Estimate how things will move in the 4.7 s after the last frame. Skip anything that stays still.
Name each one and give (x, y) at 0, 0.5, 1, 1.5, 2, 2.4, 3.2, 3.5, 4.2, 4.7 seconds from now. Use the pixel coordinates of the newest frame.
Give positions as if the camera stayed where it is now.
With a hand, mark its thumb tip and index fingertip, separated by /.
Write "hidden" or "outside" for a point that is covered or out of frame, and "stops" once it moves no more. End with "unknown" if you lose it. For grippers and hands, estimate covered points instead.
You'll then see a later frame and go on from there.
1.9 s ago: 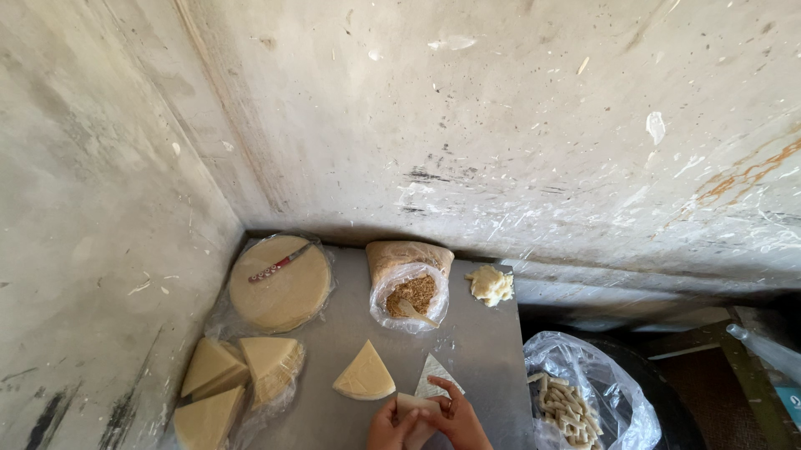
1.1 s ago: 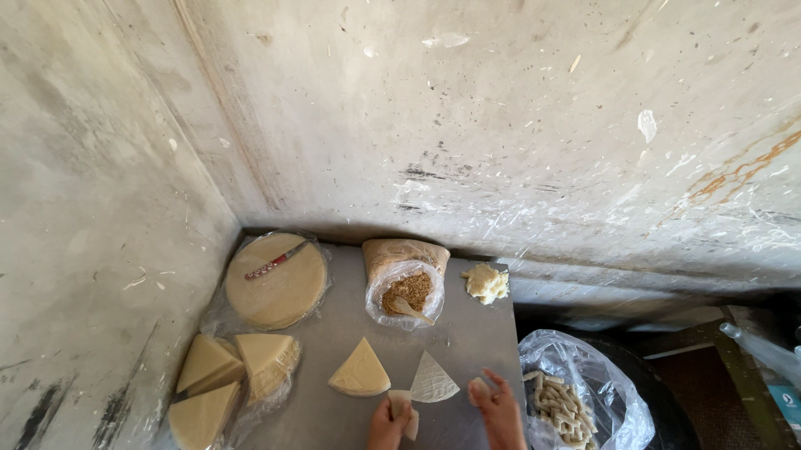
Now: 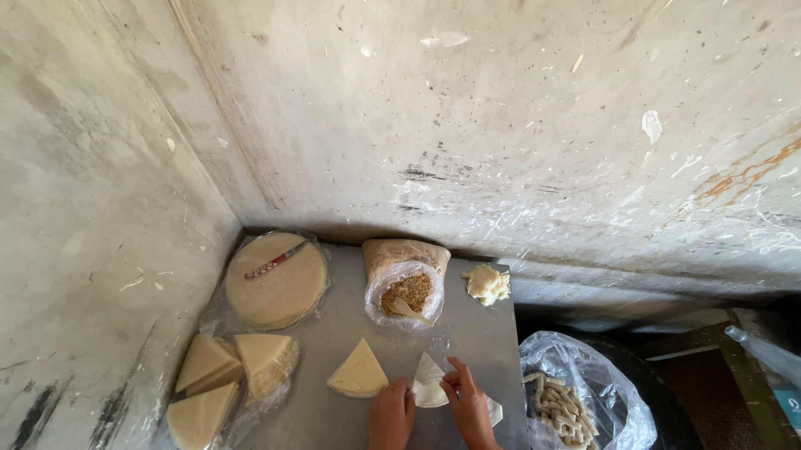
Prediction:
right hand: (443, 382)/(450, 359) (446, 380)/(439, 363) (457, 381)/(430, 356) (468, 375)/(426, 352) (462, 378)/(425, 354) (467, 384)/(432, 363) (462, 388)/(432, 359) (458, 388)/(431, 379) (418, 311)/(431, 294) (433, 317)/(446, 306)

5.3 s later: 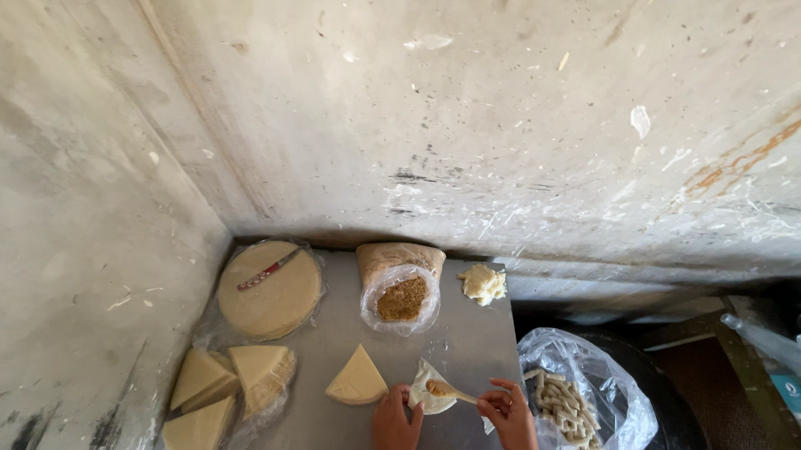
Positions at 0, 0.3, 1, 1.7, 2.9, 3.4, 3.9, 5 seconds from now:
small wooden spoon: (451, 392) (451, 392) (444, 361) (398, 309) stops
thin triangular pastry wrapper: (431, 387) (431, 387) (431, 387) (432, 389) (429, 377) (428, 371) (428, 374) (525, 360)
left hand: (421, 405)/(408, 390) (419, 405)/(406, 386) (418, 405)/(406, 385) (423, 412)/(408, 385) (423, 395)/(417, 388) (422, 383)/(417, 380) (415, 368)/(408, 354) (372, 392)/(366, 386)
right hand: (482, 400)/(493, 381) (480, 408)/(488, 385) (476, 378)/(484, 367) (451, 395)/(457, 365) (438, 392)/(439, 367) (438, 385)/(440, 360) (439, 374)/(434, 366) (529, 363)/(535, 347)

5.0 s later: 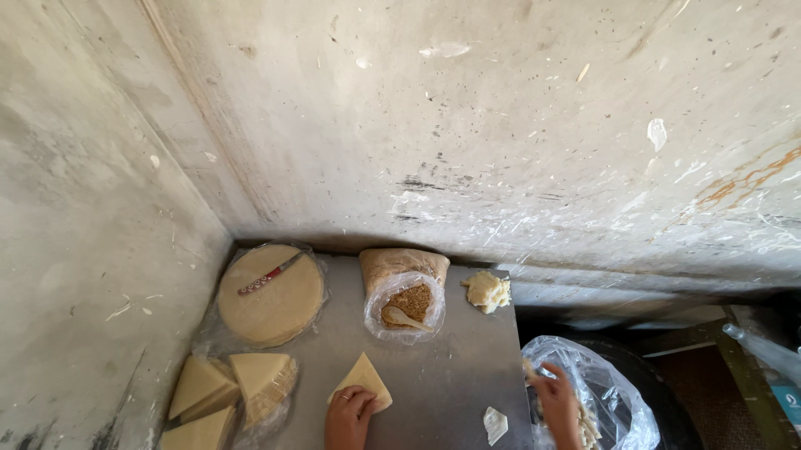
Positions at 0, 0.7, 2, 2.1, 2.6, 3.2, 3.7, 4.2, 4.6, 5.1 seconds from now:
small torn pastry wrapper scrap: (496, 425) (496, 425) (496, 425) (498, 427) (420, 423) (423, 426) (425, 423) (426, 418) hidden hidden
thin triangular pastry wrapper: hidden hidden (421, 389) (430, 405) (422, 405) (422, 405) (428, 410) (429, 409) (435, 386) (441, 392)
left hand: (376, 402)/(370, 396) (383, 402)/(375, 396) (427, 410)/(425, 400) (439, 425)/(436, 415) (396, 420)/(396, 401) (417, 420)/(406, 414) (417, 421)/(405, 410) (417, 416)/(405, 404) (430, 378)/(419, 363) (431, 402)/(422, 382)
right hand: (534, 374)/(541, 358) (580, 402)/(585, 391) (511, 396)/(512, 383) (507, 411)/(512, 398) (426, 429)/(430, 417) (428, 418)/(437, 397) (463, 380)/(460, 357) (468, 375)/(461, 361) (448, 384)/(452, 365) (459, 399)/(474, 373)

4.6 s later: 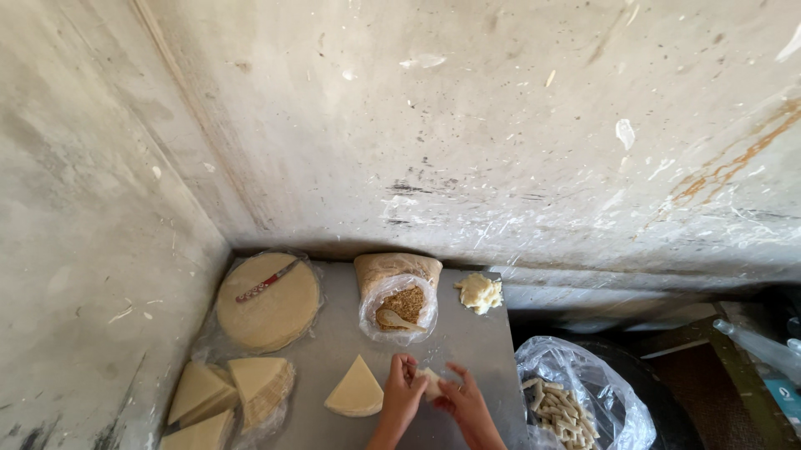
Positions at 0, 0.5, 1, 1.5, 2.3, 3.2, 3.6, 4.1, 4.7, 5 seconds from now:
thin triangular pastry wrapper: (431, 384) (437, 390) (437, 395) (438, 397) (440, 394) (438, 398) (440, 400) (439, 393) (438, 407) (436, 408)
left hand: (425, 377)/(414, 362) (427, 402)/(418, 382) (424, 402)/(418, 388) stops
right hand: (443, 382)/(447, 364) (455, 398)/(469, 372) (484, 323)/(494, 297) (487, 325)/(484, 308) (495, 333)/(485, 300) (473, 391)/(438, 364) (474, 390)/(433, 370) (462, 359)/(452, 331) (414, 333)/(415, 311) (409, 337)/(414, 313)

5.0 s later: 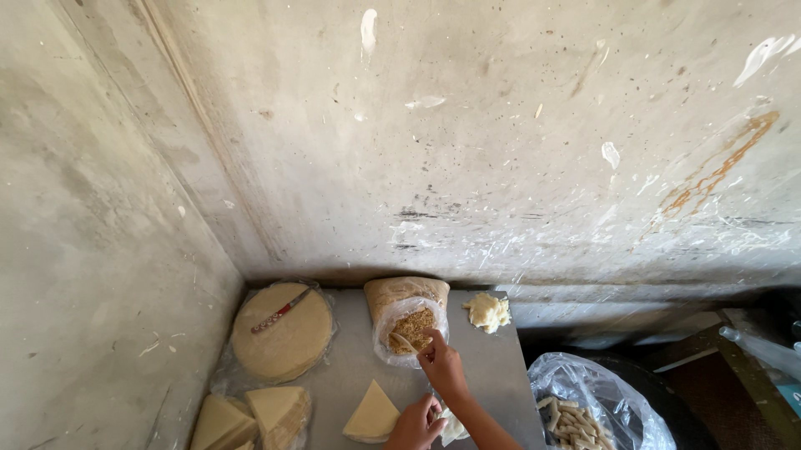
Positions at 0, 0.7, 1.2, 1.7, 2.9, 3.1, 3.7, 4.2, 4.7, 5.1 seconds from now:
small wooden spoon: (407, 344) (452, 398) (460, 424) (458, 380) (415, 336) stops
thin triangular pastry wrapper: (452, 426) (455, 419) (452, 414) (451, 413) (459, 419) (459, 418) (457, 404) (455, 393) (450, 390) (453, 386)
left hand: (444, 421)/(435, 412) (441, 424)/(432, 402) (434, 424)/(430, 402) (438, 420)/(433, 397) (442, 432)/(437, 415) (445, 427)/(436, 411) (441, 419)/(434, 395) (447, 417)/(449, 405) (447, 406)/(444, 401) (445, 401)/(444, 399)
right hand: (421, 356)/(424, 332) (476, 411)/(487, 395) (486, 439)/(492, 418) (479, 400)/(492, 385) (475, 431)/(486, 415) (474, 431)/(484, 421) (472, 419)/(483, 400) (464, 418)/(463, 396) (450, 407)/(463, 390) (461, 404)/(464, 397)

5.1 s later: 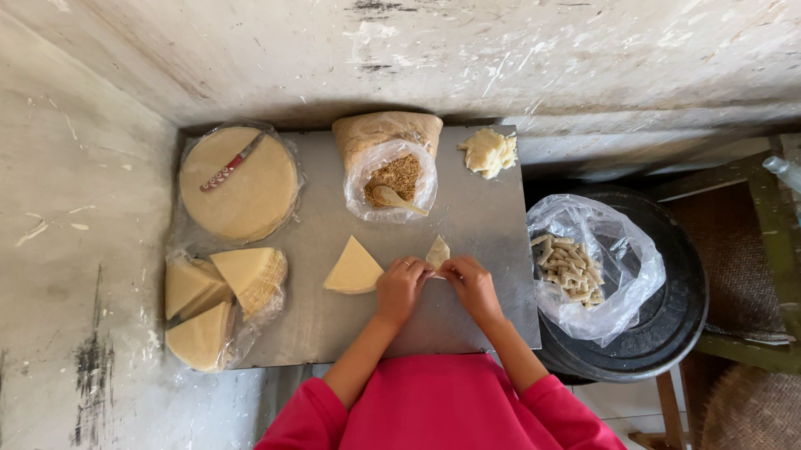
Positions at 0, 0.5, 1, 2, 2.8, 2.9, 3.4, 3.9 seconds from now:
thin triangular pastry wrapper: (438, 256) (436, 257) (439, 251) (448, 238) hidden hidden hidden hidden
thin triangular pastry wrapper: hidden hidden hidden hidden (349, 263) (349, 263) (348, 264) (448, 211)
left hand: (429, 272)/(427, 270) (429, 266)/(421, 264) (430, 256)/(420, 252) (351, 270)/(344, 260) (337, 292)/(328, 280) (331, 291)/(326, 279) (329, 287)/(321, 279) (334, 287)/(336, 279)
right hand: (446, 274)/(449, 266) (445, 266)/(458, 243) (445, 260)/(465, 233) (463, 241)/(473, 209) (356, 287)/(343, 261) (346, 285)/(330, 260) (361, 257)/(367, 228) (453, 231)/(461, 211)

